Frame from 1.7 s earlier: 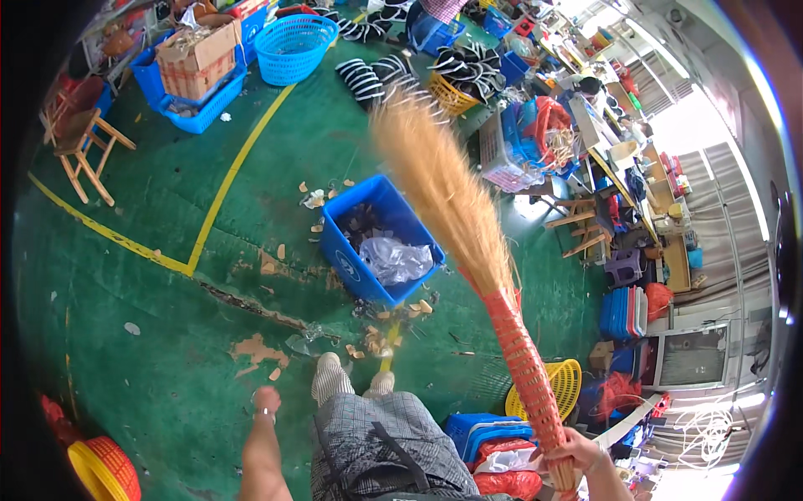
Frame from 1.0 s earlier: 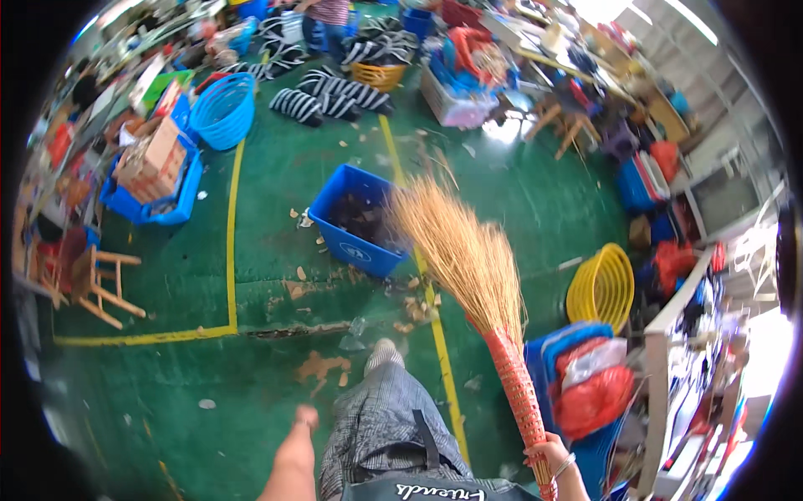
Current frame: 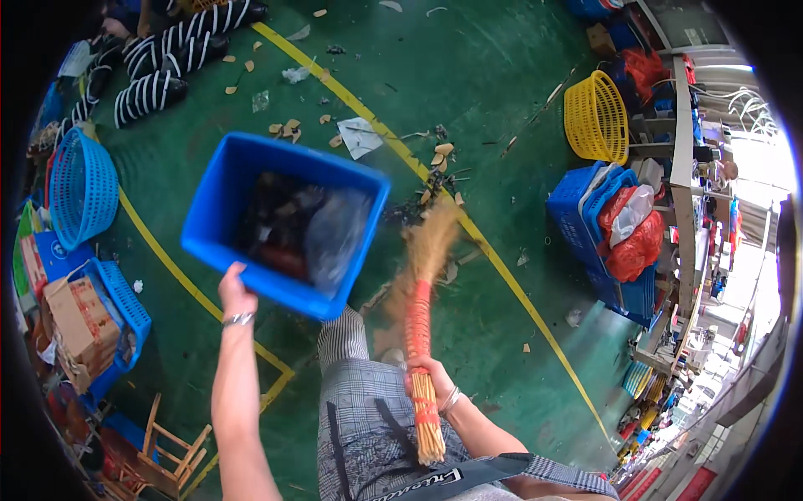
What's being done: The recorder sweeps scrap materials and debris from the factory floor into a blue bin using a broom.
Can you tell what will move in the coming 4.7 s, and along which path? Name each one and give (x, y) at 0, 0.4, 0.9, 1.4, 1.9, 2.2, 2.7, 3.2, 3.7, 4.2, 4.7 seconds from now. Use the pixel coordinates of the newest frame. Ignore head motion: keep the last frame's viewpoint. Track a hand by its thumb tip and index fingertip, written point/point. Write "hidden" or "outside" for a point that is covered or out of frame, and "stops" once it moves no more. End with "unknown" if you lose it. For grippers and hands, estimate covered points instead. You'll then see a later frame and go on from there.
straw broom with red-wrapped handle: (422, 307) (503, 277) (444, 214) (466, 87) (310, 81) (316, 155) (370, 85) (423, 210) (372, 270) (392, 290) (471, 265)
blue rectangular trash bin: (286, 225) (216, 320) (246, 276) (234, 269) (228, 264) (227, 275) (233, 285) (243, 303) (248, 309) (246, 289) (306, 175)
pile of scraps and debris: (420, 188) (420, 188) (420, 188) (420, 188) (420, 188) (295, 198) (333, 208) (321, 244) (318, 255) hidden hidden
left hand: (241, 265)/(241, 263) (190, 355)/(186, 349) (237, 273)/(237, 281) (250, 258)/(251, 266) (244, 262)/(247, 271) (261, 267)/(261, 275) (273, 280)/(273, 286) (295, 292)/(292, 294) (300, 289)/(296, 291) (292, 253)/(297, 255) (360, 243)/(358, 232)
right hand: (415, 360)/(413, 370) (514, 372)/(507, 376) (457, 302)/(462, 301) (511, 153)/(511, 153) (341, 117)/(350, 111) (411, 170)/(409, 153) (462, 136)/(464, 122) (518, 302)/(527, 284) (437, 351)/(442, 347) (545, 438)/(536, 414) (584, 410)/(583, 383)

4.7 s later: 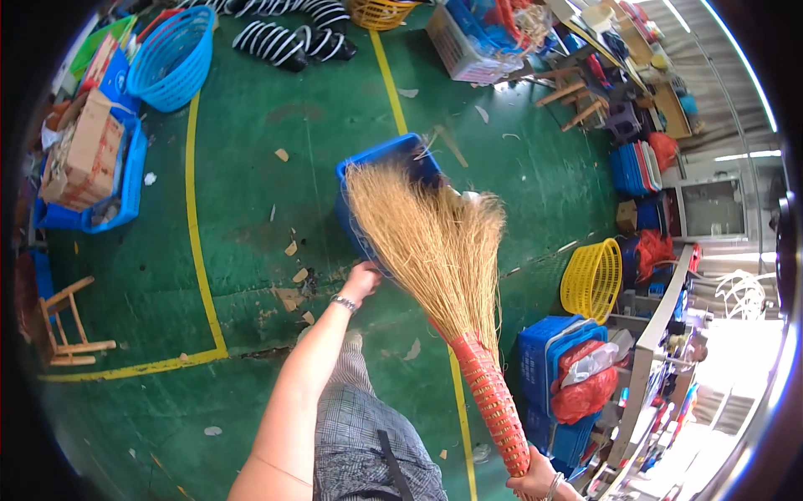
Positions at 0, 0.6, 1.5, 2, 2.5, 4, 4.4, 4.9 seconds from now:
straw broom with red-wrapped handle: (462, 328) (525, 388) (402, 282) (298, 406) (500, 310) (646, 163) (665, 92) (643, 33)
blue rectangular trash bin: (383, 194) (390, 211) (216, 371) (211, 386) (360, 200) (425, 103) stops
pile of scraps and debris: hidden (390, 221) (233, 362) hidden hidden (495, 95) hidden hidden
left hand: (379, 273)/(379, 266) (366, 247)/(362, 248) (237, 374)/(231, 368) (247, 367)/(249, 361) (399, 217)/(391, 203) (522, 140)/(514, 140) (553, 97)/(551, 98) (627, 74)/(625, 75)
right hand: (516, 481)/(520, 458) (507, 487)/(503, 482) (410, 355)/(417, 351) (411, 492)/(411, 477) (553, 480)/(555, 451) (649, 187)/(644, 189) (661, 123)/(661, 125) (656, 72)/(656, 71)

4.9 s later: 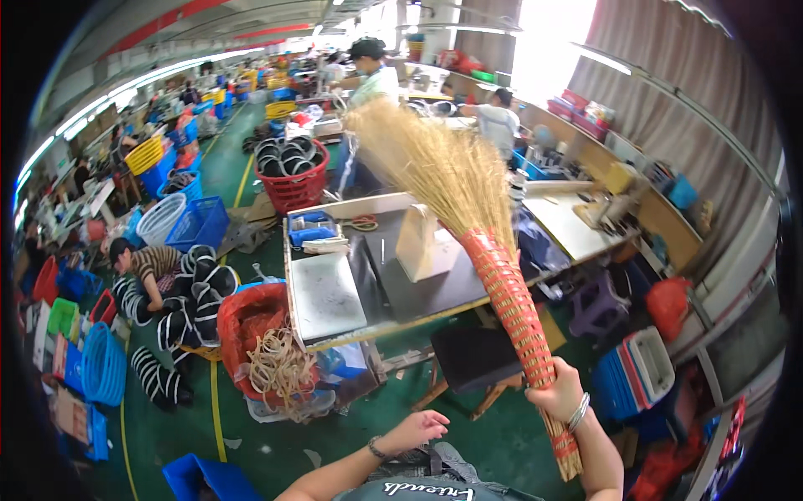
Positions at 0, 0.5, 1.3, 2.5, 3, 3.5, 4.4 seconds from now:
straw broom with red-wrapped handle: (483, 250) (358, 186) (321, 201) hidden hidden hidden hidden
left hand: (440, 430)/(446, 423) (412, 220)/(422, 216) (321, 195)/(324, 197) (459, 269)/(465, 267) (542, 444)/(546, 450) (595, 420)/(595, 424) (666, 457)/(666, 459)
right hand: (529, 390)/(541, 372) (421, 225)/(427, 219) (446, 184)/(443, 190) (572, 259)/(562, 265) (697, 486)/(692, 485) (616, 435)/(615, 437) (660, 488)/(658, 492)

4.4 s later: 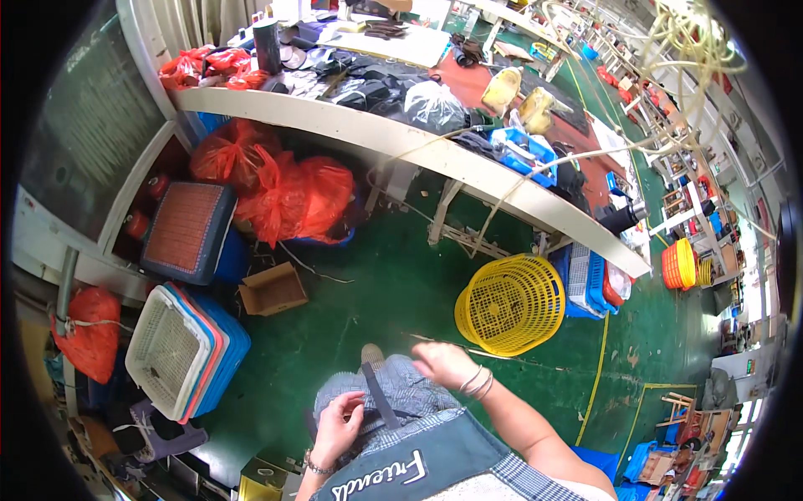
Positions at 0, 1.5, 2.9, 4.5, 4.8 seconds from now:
left hand: (359, 407)/(359, 395) (345, 309)/(328, 310) (189, 416)/(186, 415) (206, 408)/(202, 412) (272, 435)/(268, 425)
right hand: (416, 365)/(419, 354) (309, 199)/(309, 203) (214, 323)/(223, 313) (227, 347)/(240, 340) (313, 409)/(328, 399)

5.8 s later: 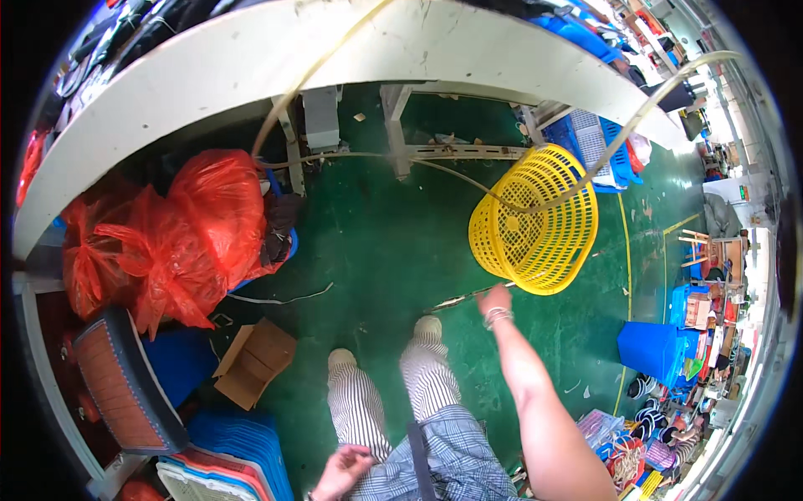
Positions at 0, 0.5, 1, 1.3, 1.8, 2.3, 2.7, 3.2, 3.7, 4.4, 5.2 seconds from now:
round yellow plastic basket: (533, 219) (540, 234) (553, 258) stops
blue rectangular basket of materials: (266, 244) (266, 244) (258, 242) (260, 246) (278, 266) (353, 287) (400, 233) (420, 205) (412, 222) stops
knotted red plastic bag: (163, 263) (163, 263) (163, 263) (177, 269) (196, 294) (239, 314) (287, 257) (287, 257) (309, 262) (417, 150) (421, 124)
bulging red plastic bag: (223, 213) (223, 213) (223, 213) (232, 207) (257, 230) (330, 257) (416, 203) (447, 160) (447, 205) stops
left hand: (370, 458)/(369, 451) (249, 283)/(254, 286) (239, 265)/(239, 265) (247, 263)/(245, 260) (286, 292)/(284, 288) (309, 326)/(309, 321) (356, 253)/(360, 251) (338, 255)/(326, 240) (309, 278)/(302, 270) (427, 199)/(422, 185) (395, 268)/(394, 249)
right hand: (480, 295)/(497, 290) (541, 300)/(542, 292) (493, 255)/(504, 236) (293, 230)/(298, 222) (330, 230)/(328, 223) (416, 272)/(413, 261) (483, 249)/(483, 242) (506, 215)/(510, 217) (422, 282)/(425, 266) (459, 173)/(453, 154) (465, 161)/(457, 129)

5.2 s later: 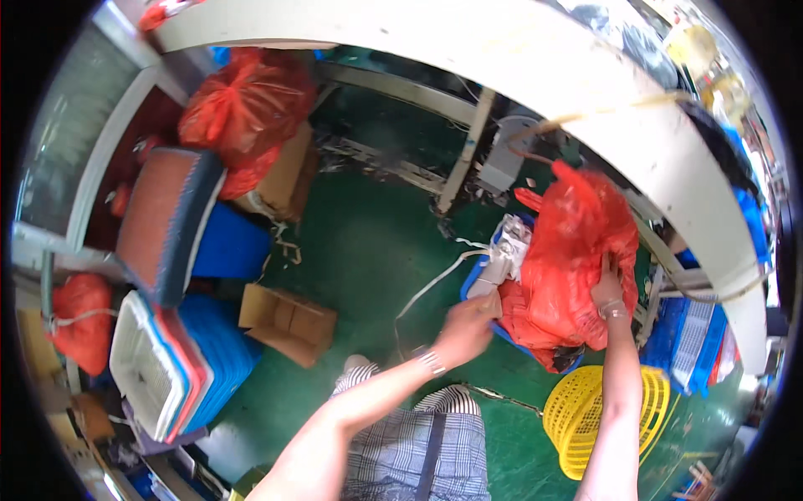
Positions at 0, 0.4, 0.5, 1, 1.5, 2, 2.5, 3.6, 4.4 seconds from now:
left hand: (486, 331)/(498, 315) outside outside outside outside outside outside unknown
right hand: (597, 283)/(610, 251) (594, 305)/(603, 267) (566, 332)/(569, 314) outside/(462, 481) outside outside outside unknown

